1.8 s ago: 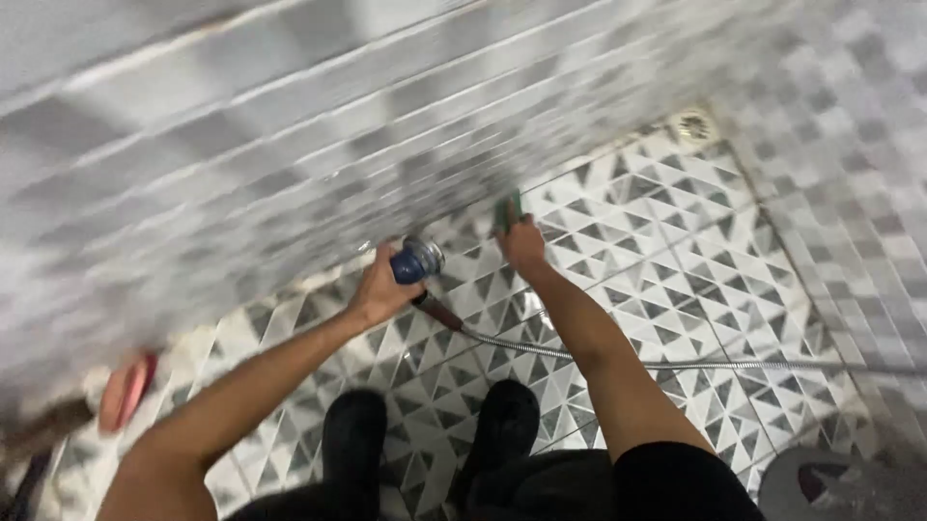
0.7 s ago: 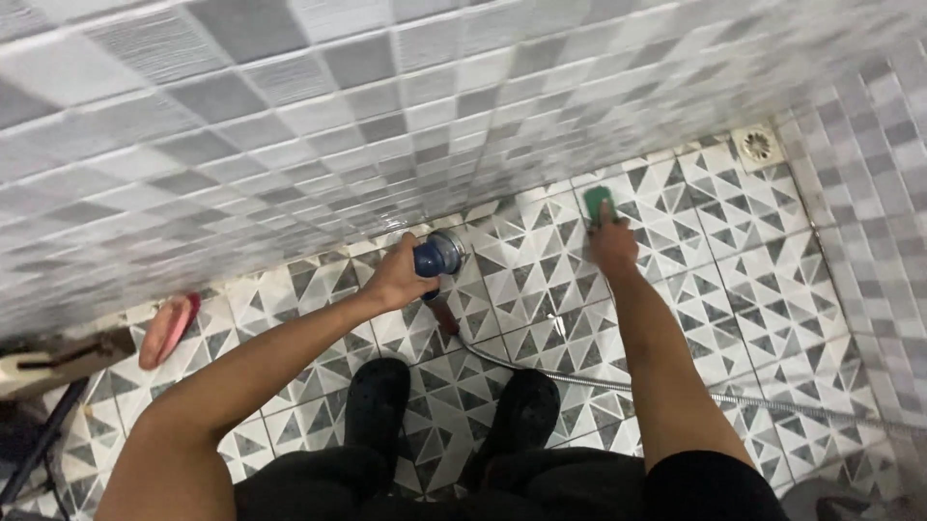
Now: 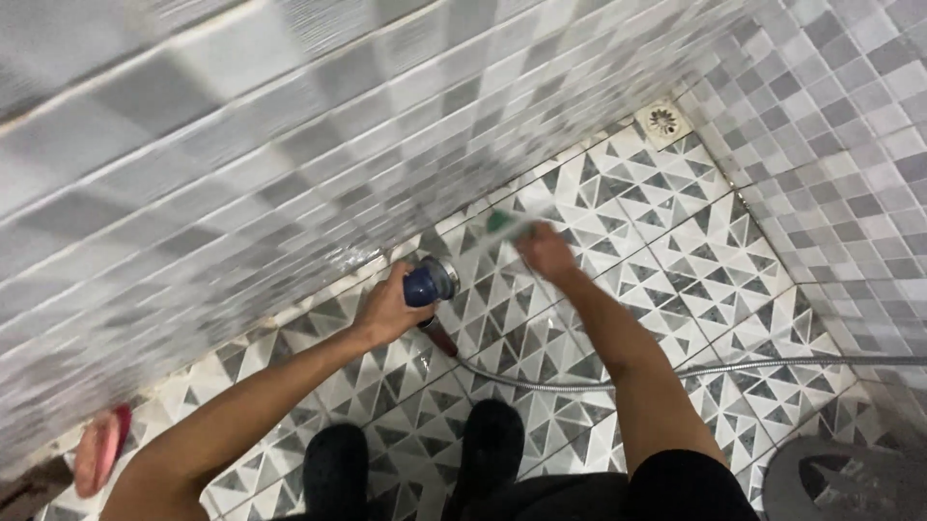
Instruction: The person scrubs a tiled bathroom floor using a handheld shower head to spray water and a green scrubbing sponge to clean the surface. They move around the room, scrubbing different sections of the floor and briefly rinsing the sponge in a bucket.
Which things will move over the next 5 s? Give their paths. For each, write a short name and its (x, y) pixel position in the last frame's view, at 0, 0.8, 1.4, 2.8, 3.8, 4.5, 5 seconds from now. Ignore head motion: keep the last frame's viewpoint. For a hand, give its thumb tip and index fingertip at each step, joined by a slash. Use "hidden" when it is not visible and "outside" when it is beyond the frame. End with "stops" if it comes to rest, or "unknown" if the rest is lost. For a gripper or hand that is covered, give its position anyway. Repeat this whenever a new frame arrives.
blue handheld shower head with metal hose: (429, 282) (576, 216) (640, 273) (684, 309) (674, 288) (686, 380) (687, 268)
green scrubbing sponge: (503, 223) (551, 265) (606, 242) hidden hidden (724, 417) (667, 324)
left hand: (434, 307)/(415, 273) (569, 235)/(564, 202) (626, 294)/(632, 256) (691, 327)/(683, 286) (680, 308)/(674, 264) (670, 401)/(704, 367) (680, 292)/(691, 243)
right hand: (515, 252)/(527, 233) (566, 283)/(566, 266) (629, 281)/(637, 285) (623, 322)/(642, 324) (628, 306)/(629, 311) (704, 408)/(719, 430) (649, 345)/(674, 337)

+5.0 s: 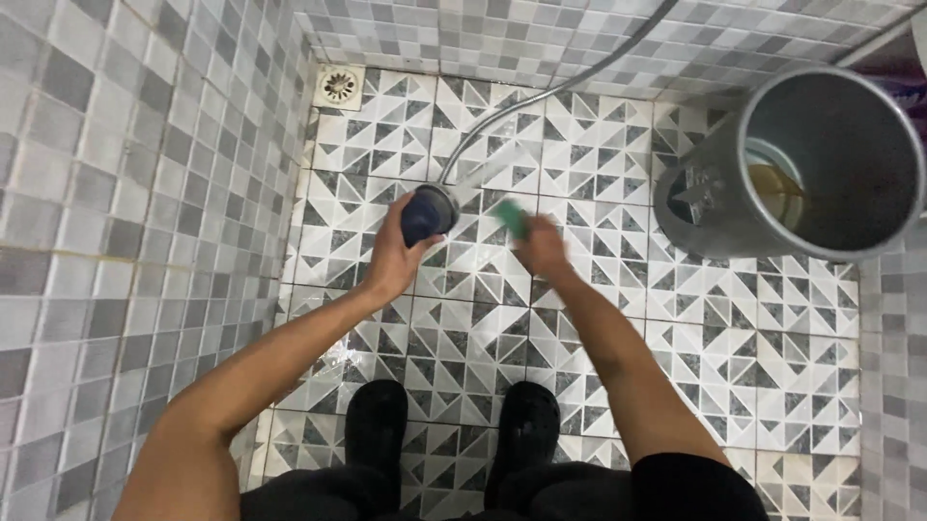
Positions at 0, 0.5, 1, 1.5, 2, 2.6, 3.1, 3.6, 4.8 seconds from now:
blue handheld shower head with metal hose: (429, 214) (347, 259) (351, 246) (341, 246) (330, 241) (419, 302) (331, 157) (449, 258) (541, 292)
green scrubbing sponge: (511, 219) (516, 156) (453, 181) (525, 158) (448, 216) (517, 202) (532, 237) (601, 242) (630, 293)
left hand: (442, 236)/(412, 193) (373, 275)/(326, 235) (373, 268)/(333, 226) (364, 266)/(322, 226) (354, 261)/(312, 224) (392, 324)/(417, 281) (358, 174)/(305, 144) (444, 284)/(445, 238) (526, 315)/(541, 271)
right hand: (516, 247)/(526, 221) (509, 175)/(517, 170) (459, 197)/(471, 177) (519, 179)/(544, 167) (467, 232)/(468, 214) (514, 223)/(529, 210) (532, 264)/(546, 238) (589, 260)/(619, 250) (619, 315)/(645, 300)

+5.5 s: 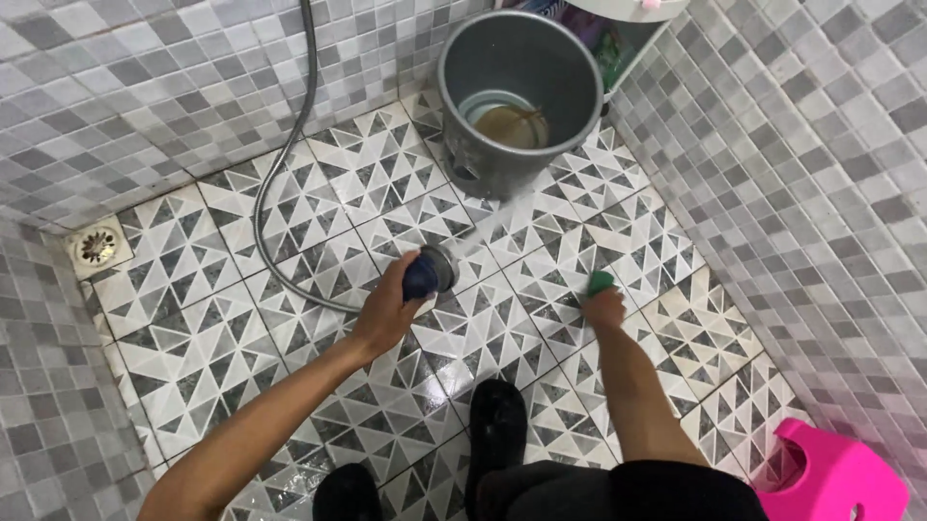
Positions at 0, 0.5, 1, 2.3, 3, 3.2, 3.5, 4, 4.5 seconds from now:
blue handheld shower head with metal hose: (429, 272) (428, 266) (307, 279) outside outside outside (322, 519) (326, 422) (473, 361)
green scrubbing sponge: (600, 284) (395, 252) (409, 184) (331, 426) (384, 284) (347, 375) (380, 392) (504, 266) (469, 264)
left hand: (429, 294)/(419, 249) (412, 286)/(421, 242) (310, 320)/(295, 272) outside outside outside (355, 516)/(294, 506) (359, 430)/(308, 423) (461, 385)/(479, 341)
right hand: (586, 298)/(606, 292) (408, 237)/(416, 240) (414, 207)/(423, 185) (359, 422)/(331, 406) (395, 307)/(397, 276) (381, 384)/(366, 361) (408, 393)/(384, 374) (509, 291)/(516, 257) (491, 282)/(487, 262)

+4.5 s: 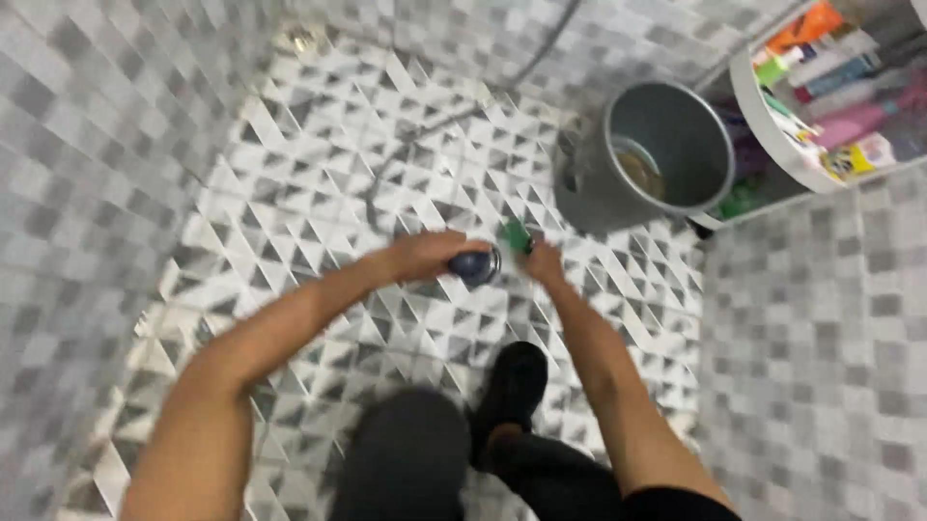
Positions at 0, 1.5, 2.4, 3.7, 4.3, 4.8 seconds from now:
blue handheld shower head with metal hose: (474, 263) (687, 284) (670, 338) outside (796, 476) (788, 501)
green scrubbing sponge: (516, 236) (668, 340) (627, 337) outside outside (833, 508)
left hand: (450, 275)/(490, 250) (689, 311)/(691, 264) (662, 357)/(686, 322) outside (781, 493)/(811, 457) (770, 513)/(810, 488)
right hand: (521, 260)/(529, 248) (656, 356)/(673, 350) (632, 367)/(642, 349) outside outside outside

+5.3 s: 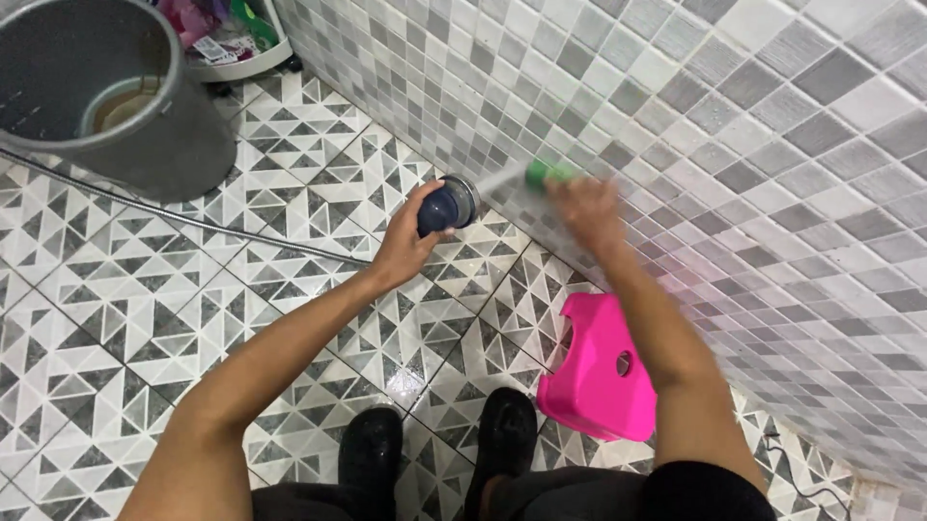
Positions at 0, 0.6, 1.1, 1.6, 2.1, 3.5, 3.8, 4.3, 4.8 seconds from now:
blue handheld shower head with metal hose: (446, 205) (474, 215) (436, 171) (417, 188) (408, 190) (426, 230) (430, 236) (433, 252) (384, 271)
green scrubbing sponge: (547, 177) (714, 43) (531, 152) (505, 94) outside (517, 140) (539, 229) (536, 251) (462, 193)
left hand: (453, 229)/(443, 182) (477, 239)/(473, 189) (457, 196)/(428, 149) (432, 212)/(406, 165) (424, 212)/(398, 166) (433, 257)/(424, 211) (435, 261)/(430, 216) (433, 276)/(431, 232) (388, 295)/(381, 252)
right hand: (566, 192)/(559, 181) (692, 101)/(741, 63) (552, 166)/(539, 153) (547, 128)/(514, 94) (587, 25)/outside (534, 158)/(520, 147) (548, 244)/(543, 227) (543, 272)/(546, 269) (478, 226)/(476, 219)

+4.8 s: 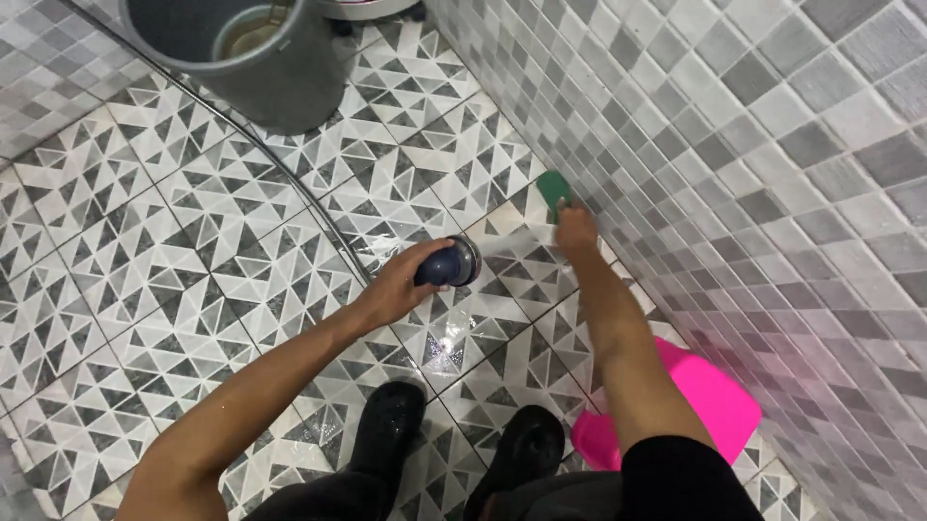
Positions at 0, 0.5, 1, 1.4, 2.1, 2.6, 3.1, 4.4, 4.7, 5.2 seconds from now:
blue handheld shower head with metal hose: (449, 263) (475, 225) (445, 214) (447, 218) (400, 228) (411, 233) (314, 247) (276, 106) (256, 55) (273, 76)
green scrubbing sponge: (555, 190) (583, 251) (537, 173) (579, 219) (464, 235) (598, 260) (415, 214) (454, 90) (358, 149) (446, 56)
left hand: (446, 290)/(450, 243) (472, 252)/(478, 205) (448, 240)/(449, 196) (446, 242)/(450, 200) (403, 249)/(402, 204) (406, 257)/(414, 212) (309, 268)/(319, 224) (287, 133)/(266, 85) (280, 80)/(243, 42) (292, 90)/(258, 62)
right hand: (562, 230)/(562, 221) (585, 292)/(586, 273) (545, 194)/(553, 195) (577, 240)/(590, 232) (471, 243)/(471, 237) (602, 288)/(609, 276) (426, 239)/(432, 230) (463, 113)/(469, 111) (382, 150)/(368, 140) (452, 83)/(461, 73)

